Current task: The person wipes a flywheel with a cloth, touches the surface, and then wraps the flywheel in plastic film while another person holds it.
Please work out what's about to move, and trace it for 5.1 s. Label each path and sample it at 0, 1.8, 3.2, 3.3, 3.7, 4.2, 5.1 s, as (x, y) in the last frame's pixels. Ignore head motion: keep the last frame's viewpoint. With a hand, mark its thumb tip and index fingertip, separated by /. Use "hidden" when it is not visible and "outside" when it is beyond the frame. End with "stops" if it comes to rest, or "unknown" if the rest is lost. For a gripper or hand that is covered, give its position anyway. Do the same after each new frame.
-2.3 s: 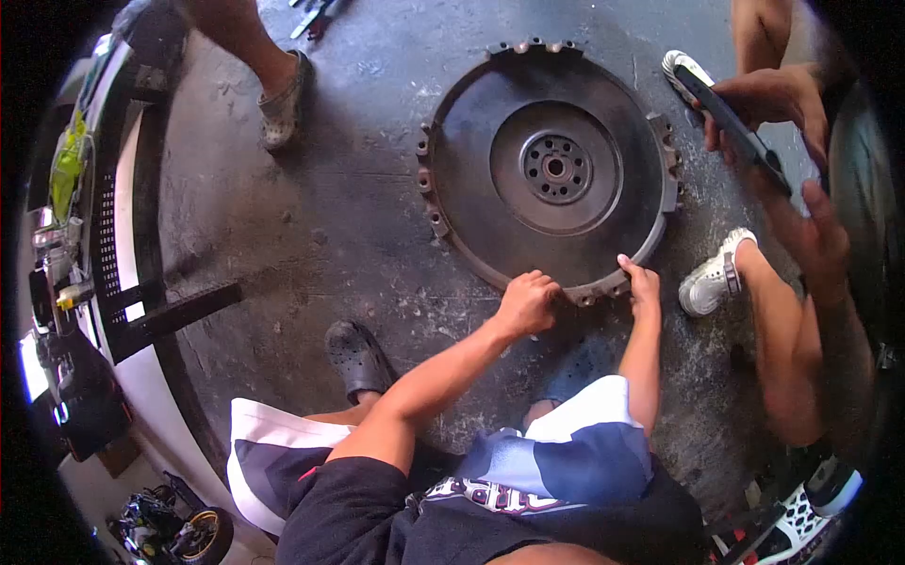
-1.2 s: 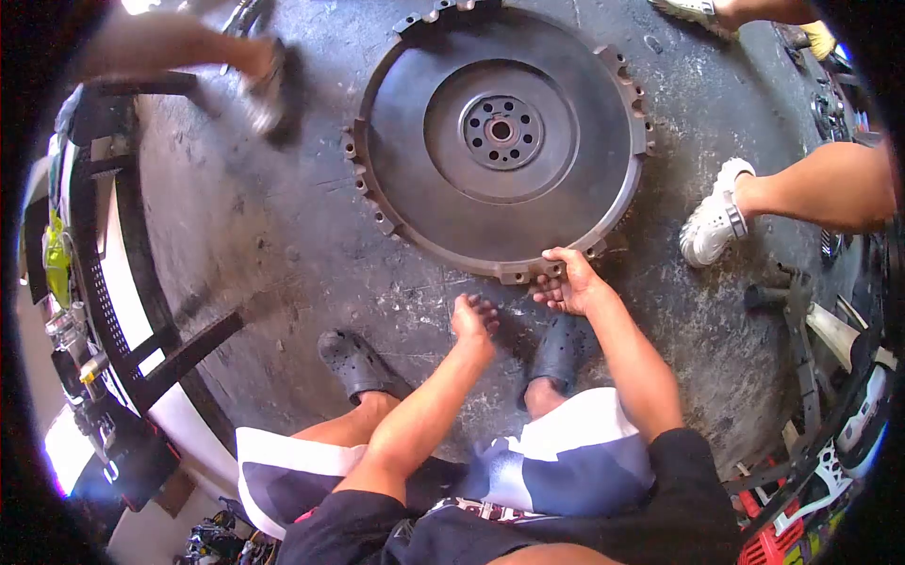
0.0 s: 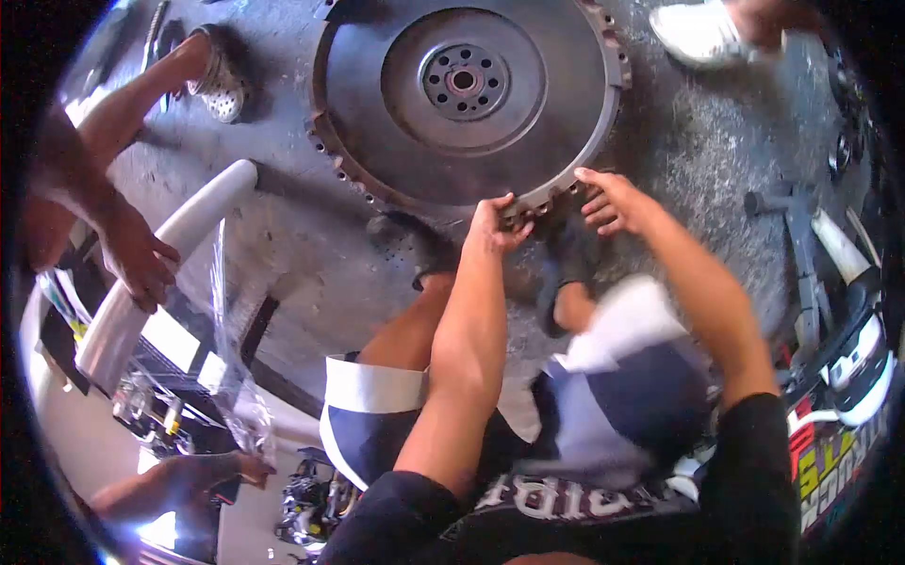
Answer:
round toothed metal flywheel: (464, 82) outside hidden hidden hidden hidden hidden
left hand: (505, 190)/(515, 197) (496, 306)/(531, 241) unknown
right hand: (573, 172)/(583, 197) (643, 97)/(668, 175) unknown

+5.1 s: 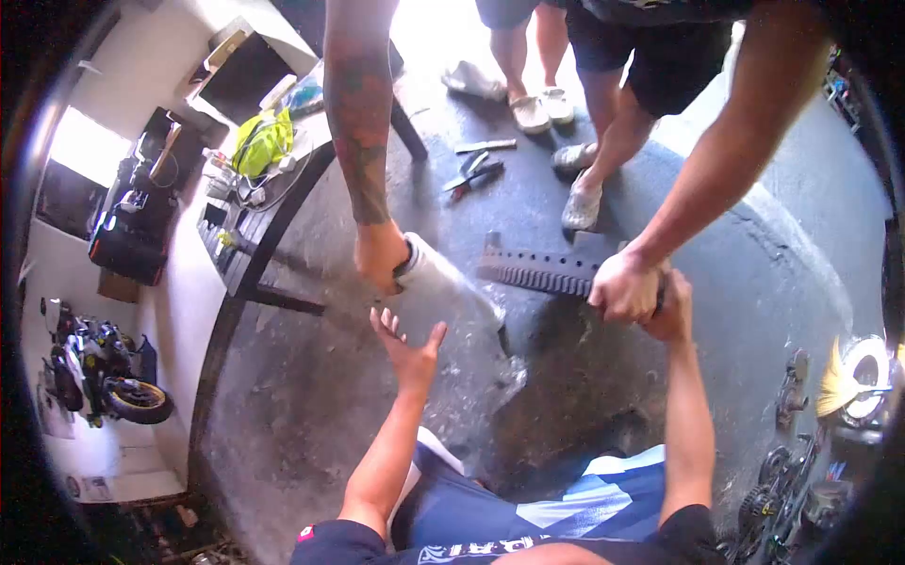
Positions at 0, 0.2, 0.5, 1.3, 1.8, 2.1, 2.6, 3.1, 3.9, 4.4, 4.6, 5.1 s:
round toothed metal flywheel: (568, 277) (569, 284) (565, 308) (568, 313) (575, 300) stops
roll of clear plastic film: (445, 290) (445, 290) (445, 290) (445, 290) (464, 302) (460, 285) (465, 278) (462, 280) (464, 277) (466, 274) stops
left hand: (441, 329)/(376, 311) (481, 349)/(438, 330) (561, 319)/(544, 285) (544, 340)/(532, 309) (491, 331)/(396, 295) (491, 315)/(398, 286) (489, 315)/(452, 291) (486, 313)/(450, 291) (488, 314)/(452, 288) stops

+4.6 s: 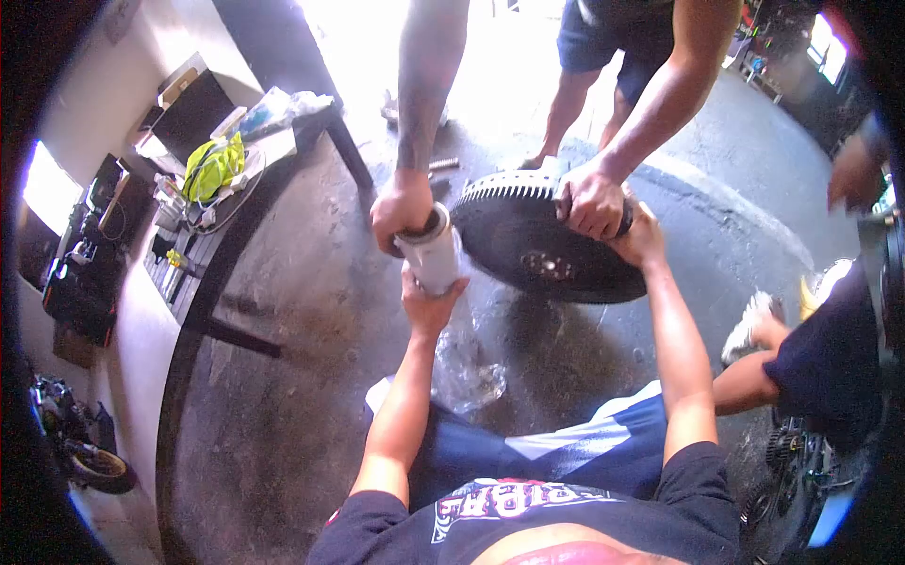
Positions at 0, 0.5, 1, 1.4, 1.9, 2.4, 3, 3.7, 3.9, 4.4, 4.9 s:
round toothed metal flywheel: (547, 246) (546, 248) (546, 244) (547, 243) (549, 242) (552, 242) (557, 239) (553, 244) (556, 244) (553, 243) (565, 240)
roll of clear plastic film: (431, 254) (431, 251) (433, 255) (435, 256) (433, 252) (435, 254) (436, 250) (444, 256) (447, 239) (418, 220) (364, 201)
left hand: (465, 279)/(422, 258) (465, 282)/(418, 253) (469, 284)/(423, 256) (471, 284)/(426, 258) (475, 281)/(420, 252) (476, 283)/(430, 259) (475, 281)/(429, 261) (477, 289)/(432, 266) (474, 287)/(427, 258) (466, 270)/(400, 256) (424, 255)/(397, 236)
right hand: (602, 231)/(623, 186) (600, 232)/(626, 186) (600, 229)/(623, 182) (602, 228)/(623, 181) (600, 239)/(626, 186) (603, 232)/(625, 185) (607, 230)/(630, 183) (602, 228)/(623, 180) (603, 232)/(625, 180) (602, 224)/(622, 176) (620, 247)/(639, 197)

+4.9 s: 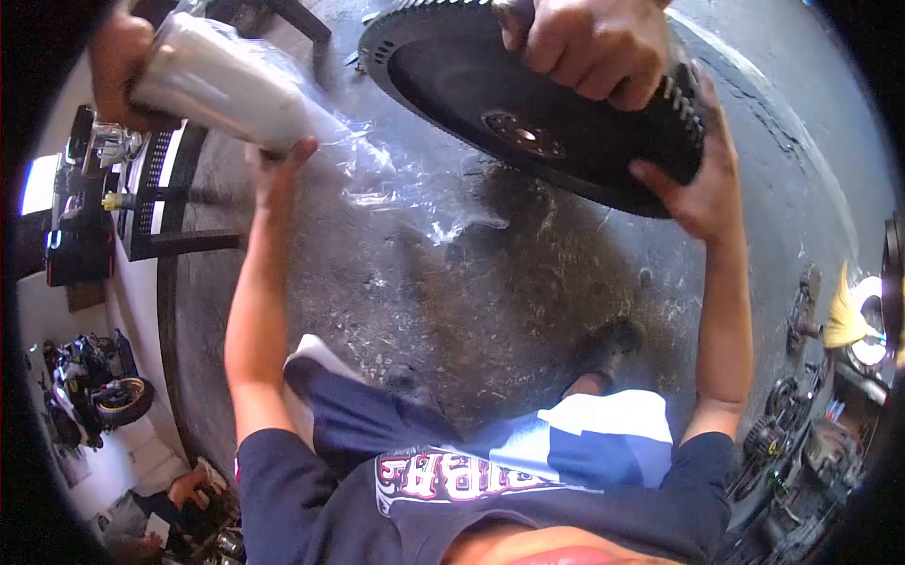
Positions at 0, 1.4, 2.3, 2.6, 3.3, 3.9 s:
round toothed metal flywheel: (526, 113) (532, 105) (600, 73) (567, 58) (552, 48) (529, 105)
roll of clear plastic film: (226, 88) (191, 65) (191, 65) (191, 65) (226, 119) (383, 190)
left hand: (311, 139)/(281, 117) outside (274, 112)/(86, 90) (455, 357)/(279, 312) (432, 355)/(429, 339) (444, 329)/(428, 341)
right hand: (641, 148)/(698, 63) (625, 131)/(676, 67) (604, 108)/(662, 67) (607, 104)/(668, 63) (578, 86)/(637, 43) (545, 91)/(606, 51)

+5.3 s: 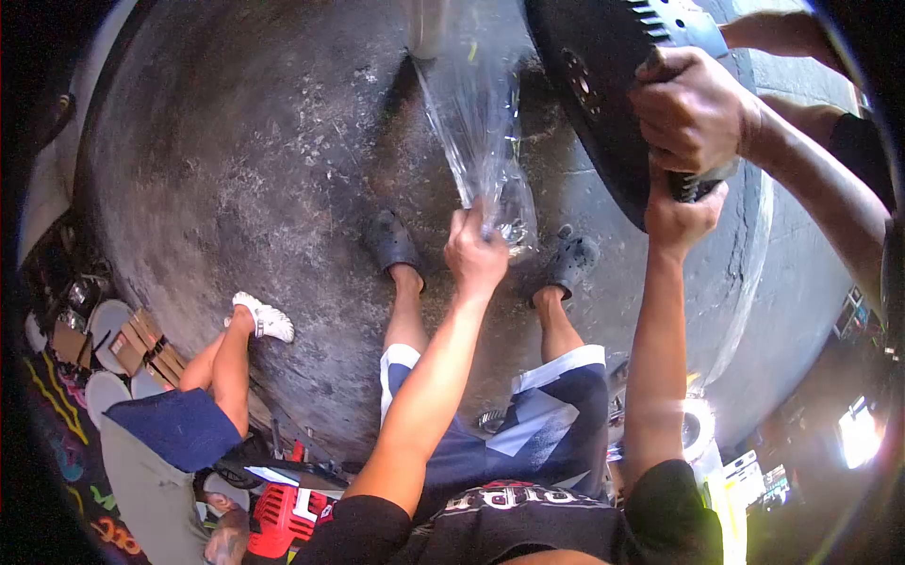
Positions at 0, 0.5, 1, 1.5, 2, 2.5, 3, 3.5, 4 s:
round toothed metal flywheel: (608, 85) (615, 85) (611, 66) (596, 64) (621, 60) (623, 134) (578, 148) (557, 164) (592, 168)
roll of clear plastic film: (441, 35) (438, 13) outside (495, 29) (553, 54) (591, 103) (593, 79) (594, 59) (606, 57)
left hand: (490, 230)/(482, 200) (501, 234)/(495, 192) (485, 234)/(479, 192) (488, 202)/(484, 158) (592, 228)/(587, 203) (657, 236)/(653, 213) (661, 219)/(655, 209) (670, 225)/(664, 192) (669, 229)/(663, 197)
right hand: (653, 153)/(703, 161) (656, 156)/(706, 163) (658, 157)/(709, 166) (654, 159)/(705, 161) (666, 148)/(711, 161) (659, 163)/(713, 172) (629, 183)/(670, 166) (593, 178)/(631, 154) (633, 174)/(660, 155)

